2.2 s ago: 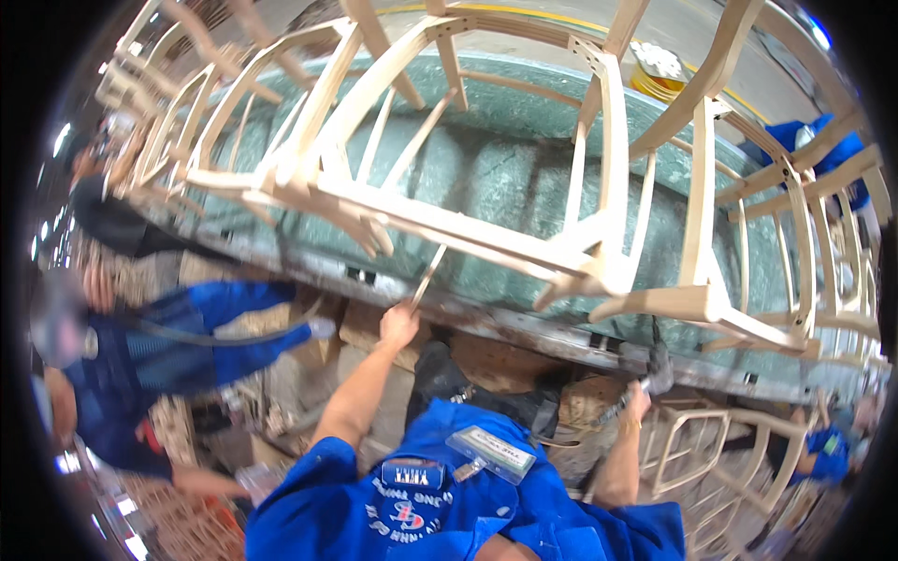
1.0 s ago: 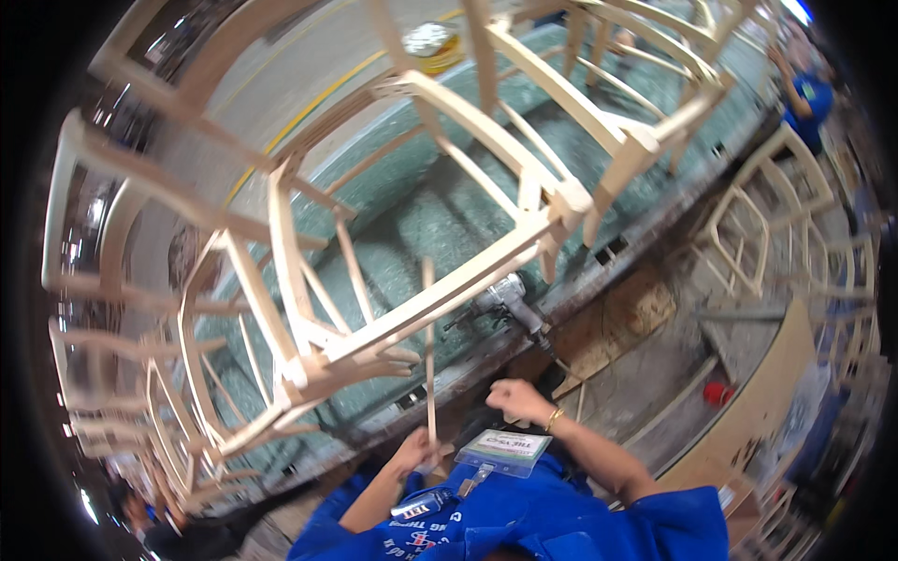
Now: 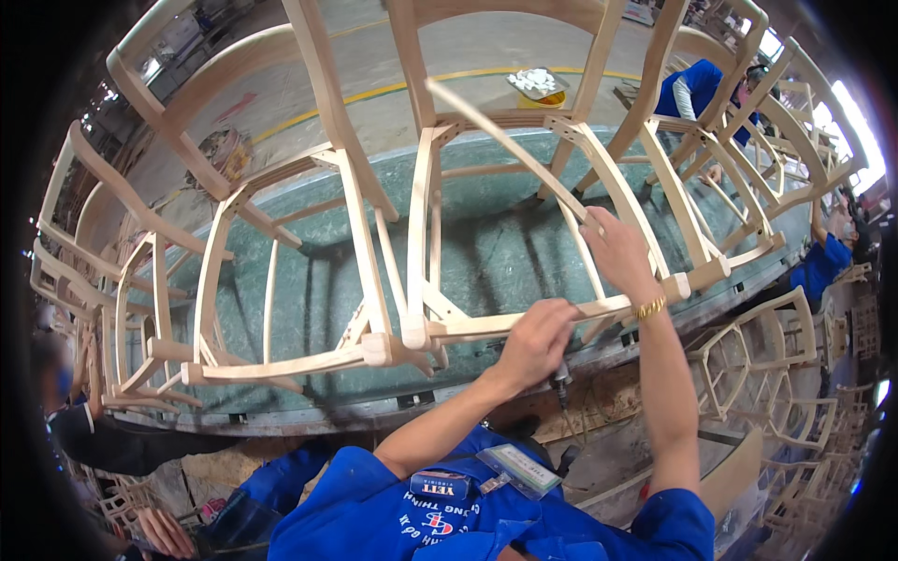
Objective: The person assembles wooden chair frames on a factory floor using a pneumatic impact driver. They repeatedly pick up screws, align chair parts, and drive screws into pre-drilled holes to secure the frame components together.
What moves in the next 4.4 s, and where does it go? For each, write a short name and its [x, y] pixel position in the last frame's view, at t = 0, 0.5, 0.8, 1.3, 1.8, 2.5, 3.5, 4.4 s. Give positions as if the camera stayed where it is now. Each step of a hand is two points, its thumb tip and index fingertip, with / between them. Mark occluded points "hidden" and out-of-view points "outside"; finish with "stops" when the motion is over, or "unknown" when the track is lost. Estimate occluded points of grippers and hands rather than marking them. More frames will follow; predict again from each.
thin wooden stick: [516, 151] [518, 170] [536, 180] [567, 205] [606, 235] hidden [565, 192] [521, 219]
gray and red pneumatic drill: hidden hidden hidden hidden outside outside [623, 389] [600, 359]
left hand: [570, 327]/[575, 312] [557, 330]/[561, 318] [556, 329]/[562, 319] [544, 320]/[551, 316] [540, 297]/[540, 292] [635, 396]/[629, 393] [545, 193]/[561, 181] [534, 208]/[531, 203]
right hand: [586, 226]/[589, 213] [573, 210]/[577, 209] [575, 212]/[575, 206] [571, 220]/[577, 211] [609, 477]/[608, 472] outside [592, 465]/[601, 421] [587, 422]/[593, 380]

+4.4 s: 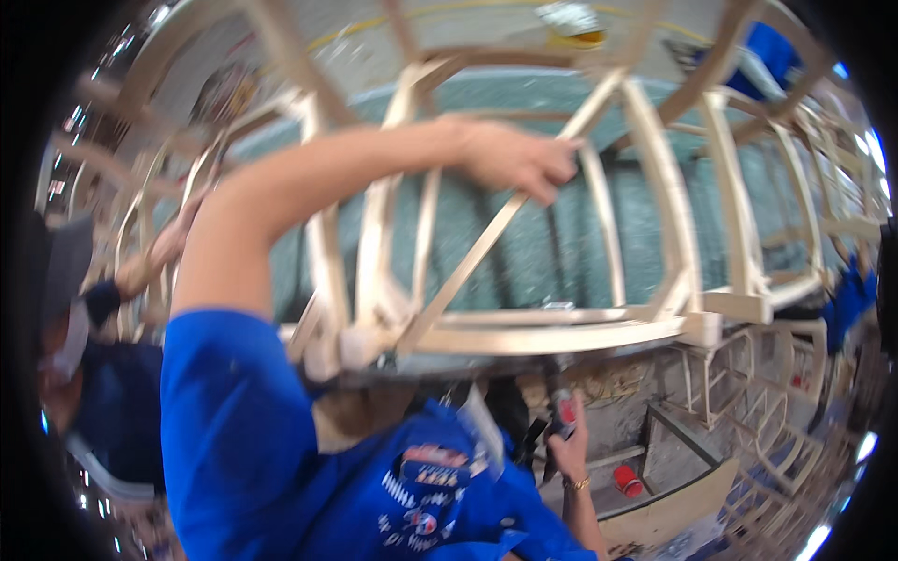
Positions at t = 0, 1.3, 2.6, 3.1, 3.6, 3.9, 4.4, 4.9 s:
thin wooden stick: [514, 205] [508, 189] [489, 175] stops
gray and red pneumatic drill: [564, 411] [557, 403] [611, 388] [634, 365] [543, 141] [512, 100] [493, 95] [492, 99]
left hand: [533, 192]/[529, 187] [571, 146]/[575, 118] [555, 215]/[575, 217] outside outside stops
right hand: [553, 435]/[574, 390] [537, 426]/[556, 378] [572, 414]/[589, 372] [600, 429]/[605, 371] [547, 222]/[555, 163] [529, 181]/[530, 125] [503, 158]/[509, 111] [505, 155]/[509, 106]

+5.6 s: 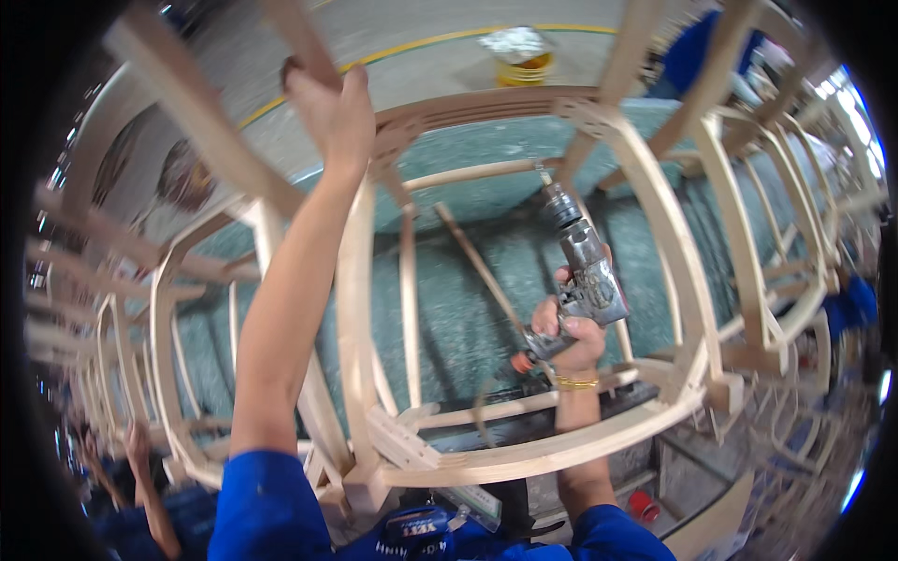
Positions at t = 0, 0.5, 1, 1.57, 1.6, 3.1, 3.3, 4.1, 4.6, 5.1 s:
gray and red pneumatic drill: [585, 269] [566, 237] [548, 193] [564, 190] [565, 191] outside outside outside stops
left hand: [378, 60]/[322, 51] [579, 232]/[579, 190] [539, 262]/[543, 159] [542, 247]/[555, 179] [541, 244]/[555, 180] [449, 279]/[429, 263] [490, 318]/[470, 291] outside outside outside
right hand: [573, 321]/[595, 247] [531, 255]/[590, 229] [498, 191]/[577, 181] [532, 196]/[597, 185] [534, 196]/[597, 184] outside outside outside stops

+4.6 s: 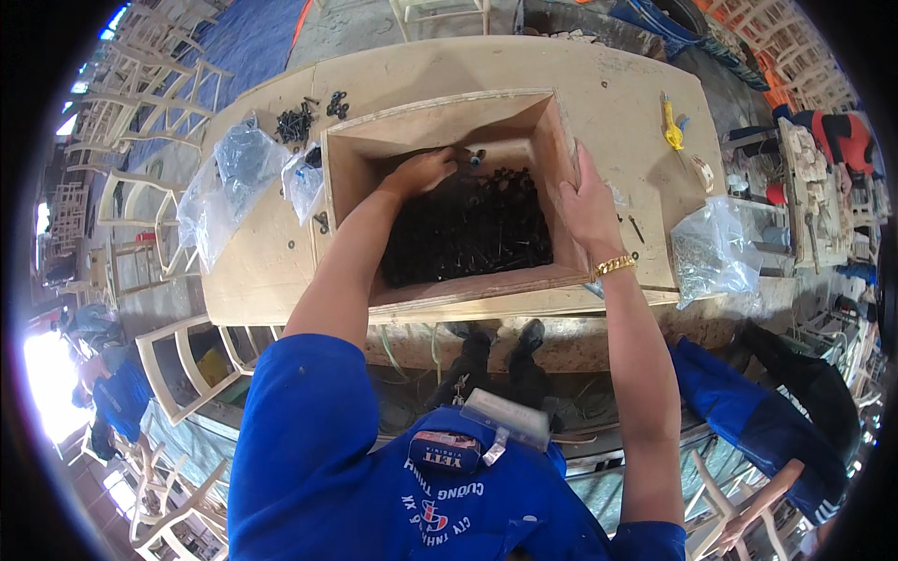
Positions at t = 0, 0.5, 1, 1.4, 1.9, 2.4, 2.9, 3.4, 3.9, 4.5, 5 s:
silver pneumatic impact driver: [435, 488] [435, 488] [435, 488] [435, 488] [435, 488] [435, 488] [435, 488] [420, 484] [406, 473] [394, 523] outside
black bolts: [470, 156] [468, 177] [430, 356] [359, 443] [312, 488] [284, 455] [294, 473] [451, 519] [498, 541] outside outside
left hand: [459, 173]/[461, 163] [473, 173]/[486, 173] [441, 368]/[456, 358] [368, 449]/[368, 442] [306, 469]/[305, 470] [277, 438]/[277, 434] [287, 481]/[284, 471] [441, 522]/[440, 518] [491, 541]/[491, 539] outside outside
right hand: [570, 183]/[583, 146] [569, 181]/[584, 146] [439, 353]/[433, 347] [354, 447]/[346, 443] [301, 458]/[297, 454] [282, 442]/[267, 432] [306, 415]/[307, 407] [419, 478]/[400, 474] [412, 456]/[406, 452] [401, 523]/[410, 515] outside

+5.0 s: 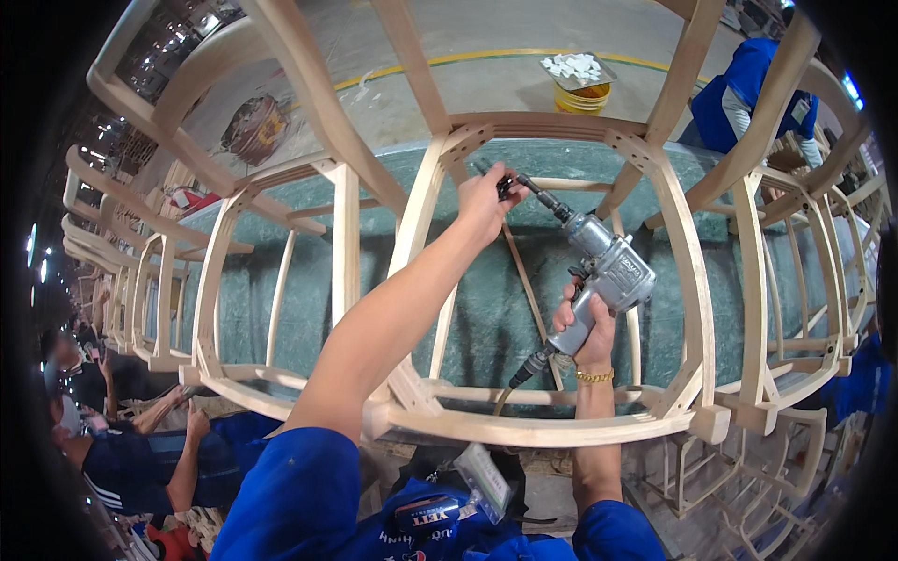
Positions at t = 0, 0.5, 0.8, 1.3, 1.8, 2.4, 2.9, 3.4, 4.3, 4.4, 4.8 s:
silver pneumatic impact driver: [606, 272] [604, 259] [602, 263] [594, 261] [573, 257] [563, 243] [566, 243] [601, 290] [595, 289] [596, 275] [540, 266]
black bolts: [502, 182] [493, 163] [480, 159] [473, 158] [464, 159] [455, 167] [462, 163] [487, 156] [588, 149] [618, 119] [641, 168]
left hand: [503, 162]/[514, 172] [497, 152]/[511, 161] [495, 155]/[506, 164] [493, 154]/[501, 164] [476, 148]/[490, 151] [470, 161]/[485, 164] [475, 154]/[493, 155] [514, 151]/[526, 147] [605, 156]/[610, 170] [631, 136]/[636, 150] [636, 185]/[633, 198]
right hand: [598, 298]/[578, 282] [598, 281]/[572, 267] [584, 289]/[567, 273] [576, 294]/[561, 277] [549, 280]/[537, 264] [541, 265]/[526, 253] [537, 266]/[525, 248] [582, 318]/[563, 286] [537, 305]/[556, 286] [537, 286]/[560, 268] [529, 273]/[525, 254]

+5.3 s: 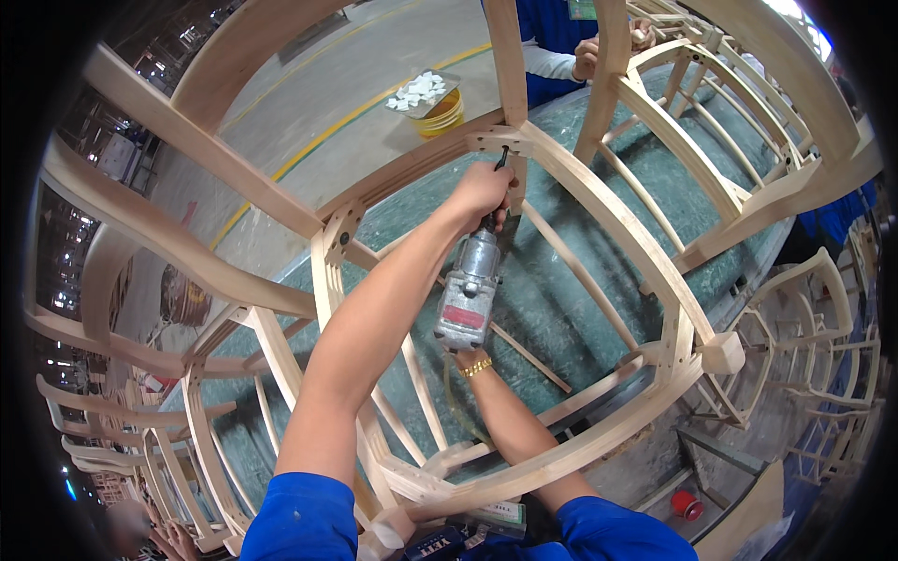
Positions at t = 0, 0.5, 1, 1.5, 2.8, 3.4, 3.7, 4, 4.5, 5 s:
silver pneumatic impact driver: [470, 286] [483, 269] [487, 260] [484, 263] [473, 262] [490, 262] [489, 261] [488, 267] [473, 263] [479, 262]
left hand: [514, 174]/[520, 185] [472, 155]/[475, 170] [460, 183]/[460, 204] [506, 215]/[492, 235] [504, 207]/[494, 228] [511, 206]/[498, 229] [510, 203]/[496, 227] [515, 208]/[492, 231] [502, 207]/[483, 230] [493, 197]/[482, 224]
right hand: [432, 311]/[446, 291] [443, 283]/[455, 268] [457, 283]/[465, 271] [456, 280]/[470, 265] [449, 282]/[469, 262] [457, 277]/[479, 254] [455, 278]/[478, 251] [455, 283]/[475, 261] [472, 268]/[473, 255] [457, 279]/[474, 257]

